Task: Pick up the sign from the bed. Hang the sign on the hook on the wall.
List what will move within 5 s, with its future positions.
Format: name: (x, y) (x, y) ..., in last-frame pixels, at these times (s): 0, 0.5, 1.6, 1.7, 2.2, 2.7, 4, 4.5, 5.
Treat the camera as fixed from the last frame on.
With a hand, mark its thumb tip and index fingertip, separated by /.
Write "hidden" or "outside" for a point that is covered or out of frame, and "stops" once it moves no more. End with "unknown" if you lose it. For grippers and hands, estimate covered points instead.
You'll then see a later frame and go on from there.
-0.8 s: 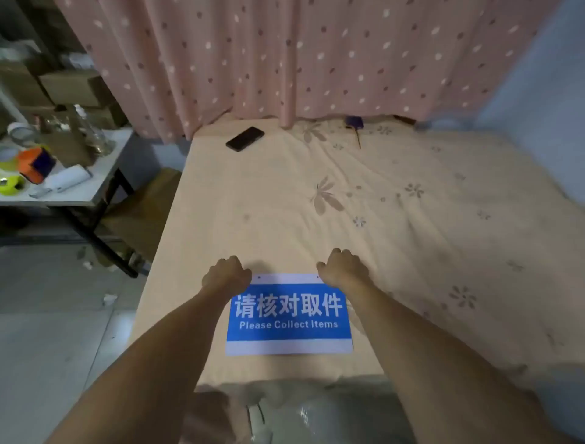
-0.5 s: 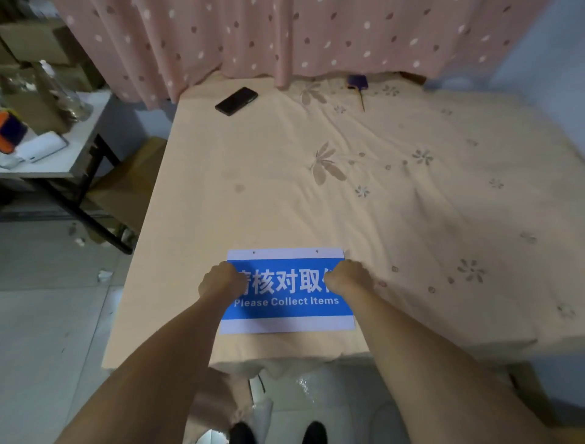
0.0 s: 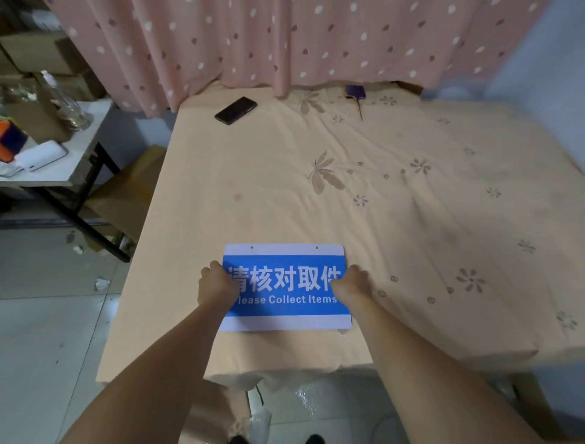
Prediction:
blue and white pickup sign: (284, 286) (294, 125) outside outside hidden hidden hidden hidden hidden
left hand: (226, 282)/(219, 275) (214, 110)/(192, 98) outside outside unknown
right hand: (335, 281)/(345, 277) (379, 127)/(397, 114) outside outside unknown

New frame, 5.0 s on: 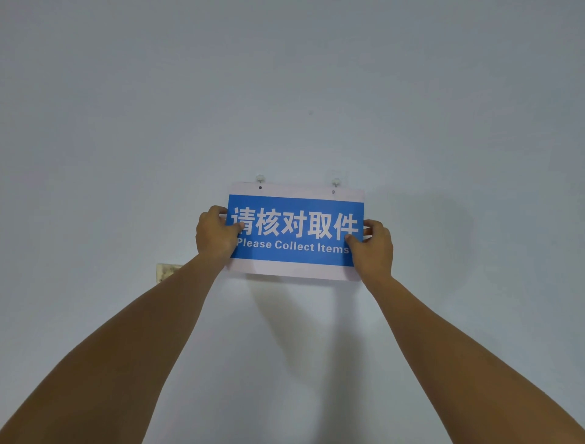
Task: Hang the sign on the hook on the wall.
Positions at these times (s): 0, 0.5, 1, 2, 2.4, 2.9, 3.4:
left hand: (240, 221)/(225, 213) (246, 226)/(230, 218) (250, 226)/(233, 220) (241, 221)/(228, 213) (245, 221)/(233, 213) (243, 225)/(227, 216) (247, 248)/(235, 232)
right hand: (350, 234)/(365, 224) (354, 233)/(367, 222) (355, 230)/(365, 220) (354, 237)/(358, 232) (363, 227)/(366, 221) (355, 233)/(361, 225) (343, 257)/(349, 248)

